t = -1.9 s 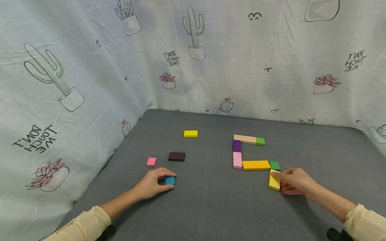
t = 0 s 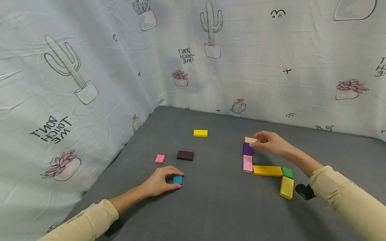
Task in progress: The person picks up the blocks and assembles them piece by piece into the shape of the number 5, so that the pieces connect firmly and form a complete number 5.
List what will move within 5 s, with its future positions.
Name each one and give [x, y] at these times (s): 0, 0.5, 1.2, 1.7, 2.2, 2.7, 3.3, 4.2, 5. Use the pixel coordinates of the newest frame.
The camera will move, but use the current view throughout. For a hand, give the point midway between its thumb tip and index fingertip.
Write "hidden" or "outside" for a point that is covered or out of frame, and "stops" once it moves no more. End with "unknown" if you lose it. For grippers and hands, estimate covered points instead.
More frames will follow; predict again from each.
bright yellow rectangular block: [200, 133] [200, 133] [200, 133] [200, 133] [199, 133] [199, 136] [199, 138] [219, 131] [248, 131]
right hand: [251, 142] [233, 134] [213, 134] [206, 133] [199, 133] [200, 136] [199, 139] [219, 132] [248, 133]

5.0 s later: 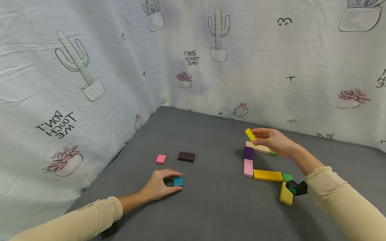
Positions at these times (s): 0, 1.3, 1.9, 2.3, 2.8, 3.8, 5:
bright yellow rectangular block: [251, 135] [285, 164] [287, 185] [283, 202] [285, 210] stops
right hand: [251, 137] [288, 164] [288, 186] [286, 204] [287, 210] [289, 210] [283, 176]

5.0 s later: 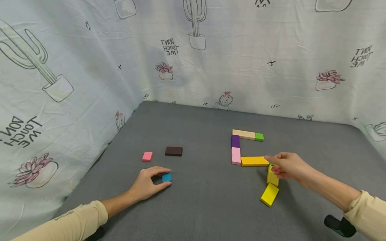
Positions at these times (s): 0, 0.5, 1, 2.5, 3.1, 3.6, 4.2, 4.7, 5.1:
dark brown rectangular block: [174, 151] [174, 151] [174, 151] [174, 151] [171, 152] [180, 147] [197, 148] [215, 161] [229, 184]
right hand: [268, 163] [240, 137] [216, 130] [172, 145] [169, 154] [178, 150] [196, 149] [214, 162] [226, 184]

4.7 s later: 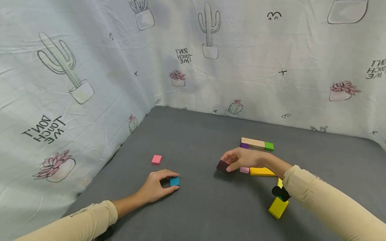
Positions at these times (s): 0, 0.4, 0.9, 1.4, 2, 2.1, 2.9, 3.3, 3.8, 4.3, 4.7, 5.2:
dark brown rectangular block: [224, 167] [238, 191] [251, 207] [258, 211] stops
right hand: [223, 168] [235, 191] [247, 207] [254, 211] [257, 212] [257, 211] [246, 182] [234, 155] [215, 139] [196, 140] [182, 147] [165, 155]

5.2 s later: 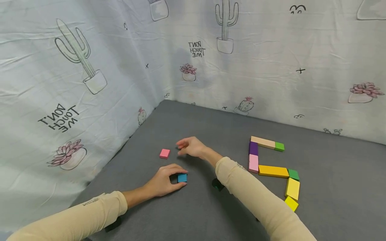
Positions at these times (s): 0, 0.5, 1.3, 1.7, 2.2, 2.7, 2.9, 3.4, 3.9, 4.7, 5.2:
small pink square block: [165, 153] [164, 154] [179, 148] [202, 143] [225, 147] [239, 159] [246, 168] [256, 183] [253, 188] [250, 206] [254, 211]
right hand: [174, 150] [163, 152] [174, 149] [197, 147] [220, 145] [234, 157] [239, 163] [246, 180] [246, 187] [243, 203] [245, 208]

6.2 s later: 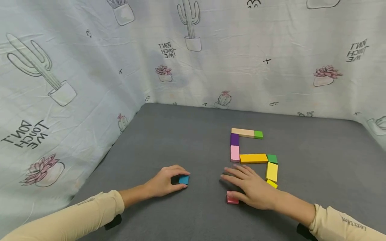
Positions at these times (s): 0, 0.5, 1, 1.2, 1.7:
small blue square block: [184, 180] [213, 186] [221, 189] stops
left hand: [186, 183] [215, 190] [224, 193] stops
right hand: [224, 187] [249, 155] [273, 138] [281, 133] [287, 131]

